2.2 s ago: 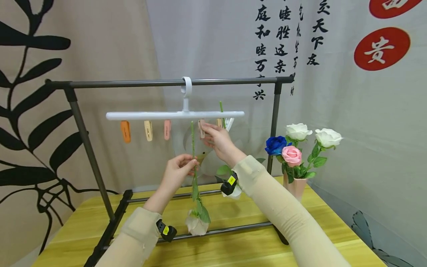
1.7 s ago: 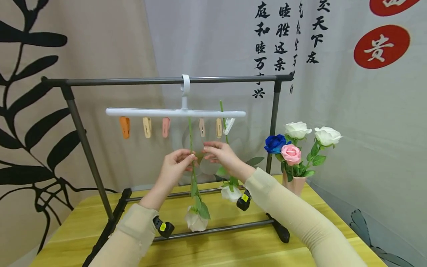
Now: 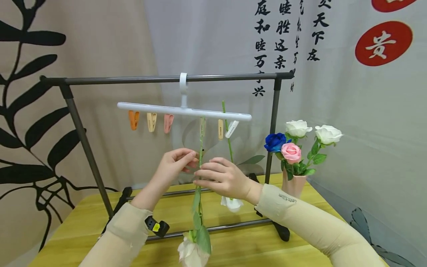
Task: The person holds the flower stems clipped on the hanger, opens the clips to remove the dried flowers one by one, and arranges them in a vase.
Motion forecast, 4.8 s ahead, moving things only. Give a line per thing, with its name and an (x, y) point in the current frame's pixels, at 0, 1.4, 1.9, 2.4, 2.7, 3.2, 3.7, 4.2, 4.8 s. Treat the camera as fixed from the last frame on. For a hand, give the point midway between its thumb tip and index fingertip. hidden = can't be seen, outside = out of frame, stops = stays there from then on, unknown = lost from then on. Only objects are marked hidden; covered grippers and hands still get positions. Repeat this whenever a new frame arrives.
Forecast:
pale pink rose with stem: (192, 252) (205, 105) (251, 32) (313, 6) (322, 25) (329, 61) (320, 92) (312, 109) (316, 123)
large white rose with stem: (232, 203) (232, 203) (223, 213) (225, 216) (225, 216) (222, 217) (222, 215) (223, 216) (223, 212)
left hand: (193, 154) (221, 141) (224, 140) (224, 138) (224, 138) (223, 139) stops
right hand: (193, 181) (256, 84) (281, 82) (300, 90) (306, 102) (307, 126) (302, 145) (301, 157) (303, 164)

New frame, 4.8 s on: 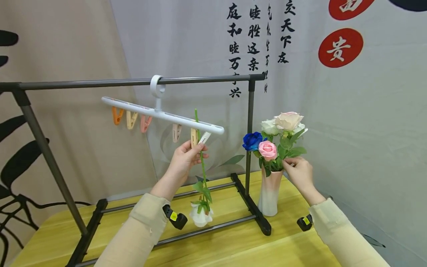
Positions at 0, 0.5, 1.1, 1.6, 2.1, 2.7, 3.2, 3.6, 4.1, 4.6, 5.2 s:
pale pink rose with stem: (289, 122) (290, 127) (291, 131) stops
large white rose with stem: (202, 215) (200, 215) (198, 216) (199, 216) (199, 215) (198, 215) (201, 218) (195, 230) (189, 237) (189, 239) (186, 256)
left hand: (200, 143) (199, 143) (198, 144) (198, 144) (198, 144) (198, 149) (202, 158) (199, 169) (190, 172) (186, 167) (190, 174)
right hand: (279, 161) (282, 161) (290, 157) (282, 141) (215, 136) (201, 133) (204, 131) (205, 129) (207, 125) (208, 133) (193, 165)

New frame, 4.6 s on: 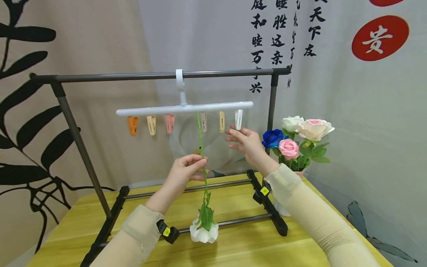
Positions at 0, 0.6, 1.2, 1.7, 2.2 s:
large white rose with stem: (204, 231) (200, 247) (191, 253) (177, 242) (215, 111)
left hand: (203, 161) (206, 169) (204, 178) (206, 168) (240, 169)
right hand: (226, 129) (210, 160) (211, 169) (233, 143) (272, 110)

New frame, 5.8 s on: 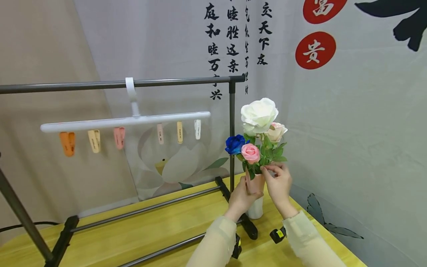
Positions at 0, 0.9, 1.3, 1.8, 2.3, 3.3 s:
large white rose with stem: (259, 116) (264, 134) (264, 133) (276, 127) (269, 140) (276, 141)

